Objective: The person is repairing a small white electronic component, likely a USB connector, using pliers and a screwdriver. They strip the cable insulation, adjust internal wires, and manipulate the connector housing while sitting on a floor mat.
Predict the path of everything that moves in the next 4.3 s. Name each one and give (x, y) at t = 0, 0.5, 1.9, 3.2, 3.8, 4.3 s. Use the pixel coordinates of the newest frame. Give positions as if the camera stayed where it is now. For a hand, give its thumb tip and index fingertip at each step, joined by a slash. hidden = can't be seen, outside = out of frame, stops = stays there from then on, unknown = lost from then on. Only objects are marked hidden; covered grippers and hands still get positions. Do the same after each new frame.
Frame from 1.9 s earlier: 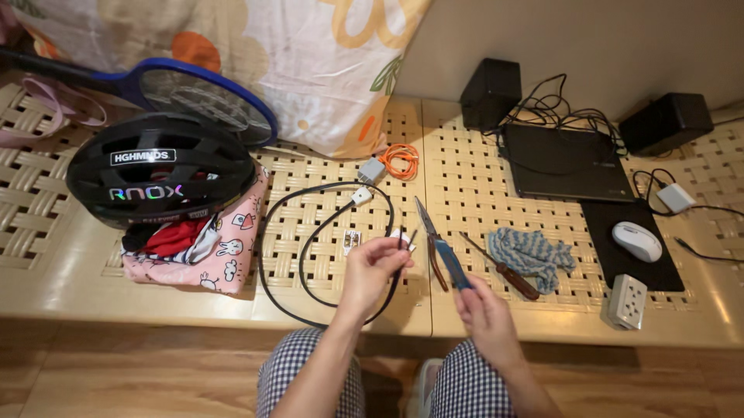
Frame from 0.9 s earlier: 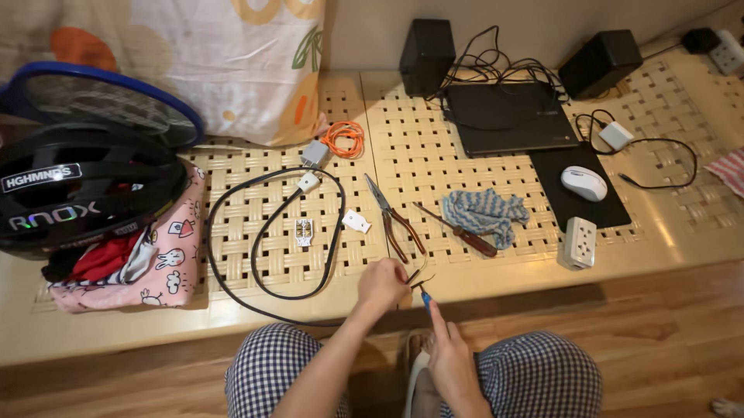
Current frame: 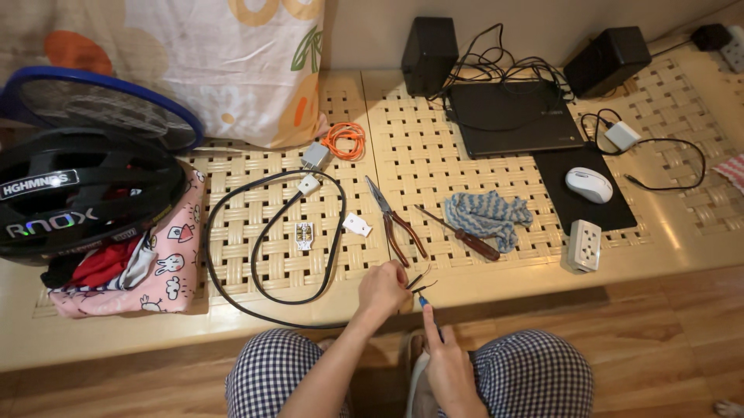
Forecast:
left hand: (406, 291)/(401, 283) (404, 290)/(403, 284) (406, 308)/(413, 301) (407, 303)/(409, 292) stops

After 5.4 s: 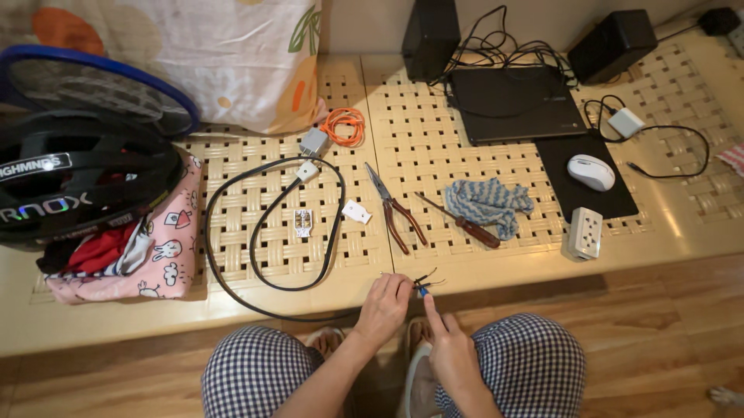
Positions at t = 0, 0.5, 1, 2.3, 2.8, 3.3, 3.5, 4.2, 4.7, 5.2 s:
blue utility knife: (425, 296) (424, 293) (433, 284) (426, 282) (423, 283) (424, 285) (424, 284) (481, 287) (471, 283) (477, 278)
black power cord with white plug: (259, 223) (254, 226) (254, 228) (250, 233) stops
left hand: (405, 297)/(408, 284) (409, 291)/(405, 282) (414, 284)/(419, 284) (403, 275)/(407, 271) (401, 274)/(402, 274) (402, 278)/(405, 285) (404, 278)/(408, 286) (410, 285)/(408, 280) (421, 289)/(424, 280) (425, 290)/(423, 284)
right hand: (443, 342)/(431, 296) (440, 333)/(432, 295) (457, 314)/(443, 284) (435, 294)/(434, 284) (433, 295)/(432, 285) (433, 297)/(432, 286) (432, 298)/(432, 286) (445, 289)/(445, 275) (440, 275)/(433, 278) (446, 274)/(439, 273)

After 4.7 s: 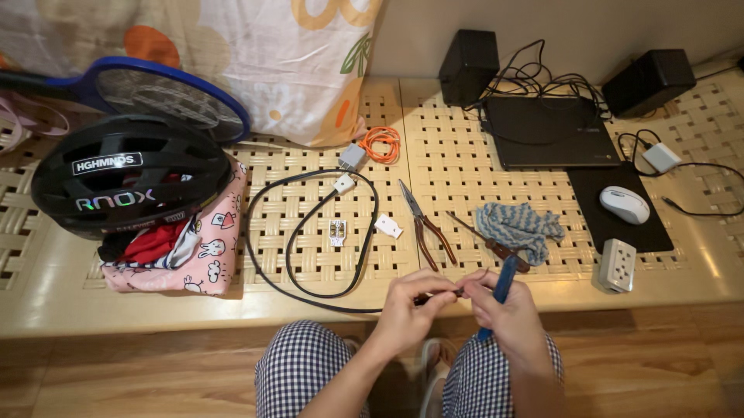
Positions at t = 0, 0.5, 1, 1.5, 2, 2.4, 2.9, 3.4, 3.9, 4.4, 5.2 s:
blue utility knife: (499, 295) (505, 291) (505, 285) (507, 282) (505, 286) (501, 288) (512, 285) (500, 295) (492, 300) (502, 294) (510, 292)
left hand: (451, 296)/(455, 287) (455, 297)/(453, 291) (456, 297)/(456, 293) (456, 296)/(455, 294) (466, 301)/(461, 284) (458, 295)/(455, 292) (452, 300)/(450, 298) (452, 299)/(447, 299) (452, 301)/(446, 299) (459, 307)/(453, 306) (461, 314)/(455, 312)
right hand: (469, 285)/(461, 287) (474, 285)/(467, 284) (475, 280)/(470, 278) (477, 278)/(472, 277) (474, 281)/(470, 280) (470, 286)/(467, 286) (481, 279)/(478, 280) (476, 291)/(474, 289) (461, 304)/(459, 292) (469, 306)/(466, 299) (477, 307)/(475, 300)

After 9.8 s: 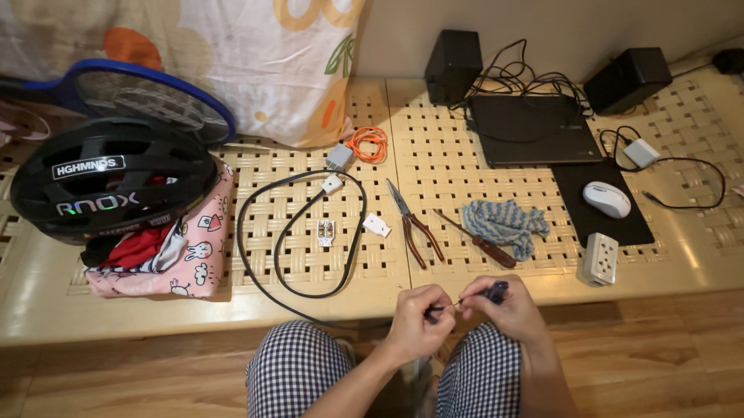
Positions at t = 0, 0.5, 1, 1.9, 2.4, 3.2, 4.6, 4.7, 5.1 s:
blue utility knife: (495, 293) (503, 289) (495, 289) (500, 289) (491, 296) (484, 291) (464, 274) (464, 271) (470, 268)
left hand: (448, 308)/(444, 311) (444, 306)/(440, 308) (446, 312)/(440, 310) (454, 309)/(454, 285) (444, 312)/(448, 308) (442, 300)/(445, 300) (436, 286)/(433, 281) (439, 285)/(433, 278) (430, 281)/(432, 278)
right hand: (467, 301)/(464, 300) (472, 299)/(467, 292) (466, 303)/(463, 304) (471, 299)/(470, 299) (464, 304)/(462, 306) (460, 299)/(455, 295) (446, 285)/(446, 279) (447, 280)/(445, 274) (451, 280)/(443, 276)

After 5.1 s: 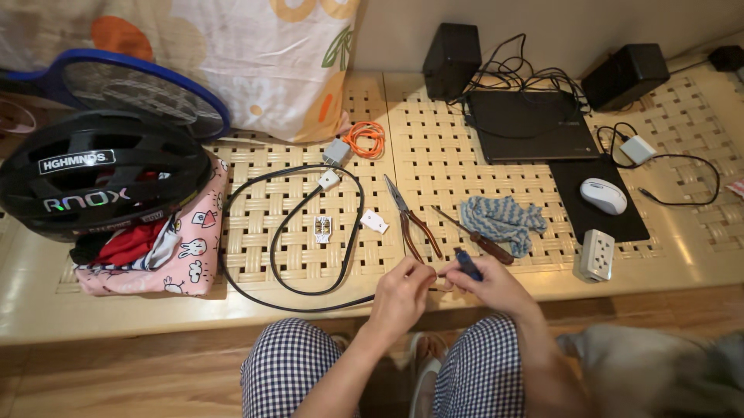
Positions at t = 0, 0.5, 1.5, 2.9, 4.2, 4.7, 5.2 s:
blue utility knife: (468, 266) (463, 279) (465, 268) (460, 243) stops
left hand: (428, 279)/(431, 276) (430, 296)/(438, 286) (425, 285)/(424, 286) (413, 265)/(411, 265) (413, 289)/(418, 283) stops
right hand: (449, 278)/(441, 274) (446, 293)/(450, 288) (450, 285)/(446, 277) (434, 255)/(437, 250) (429, 287)/(428, 282) (431, 279)/(427, 275) (435, 280)/(431, 275)

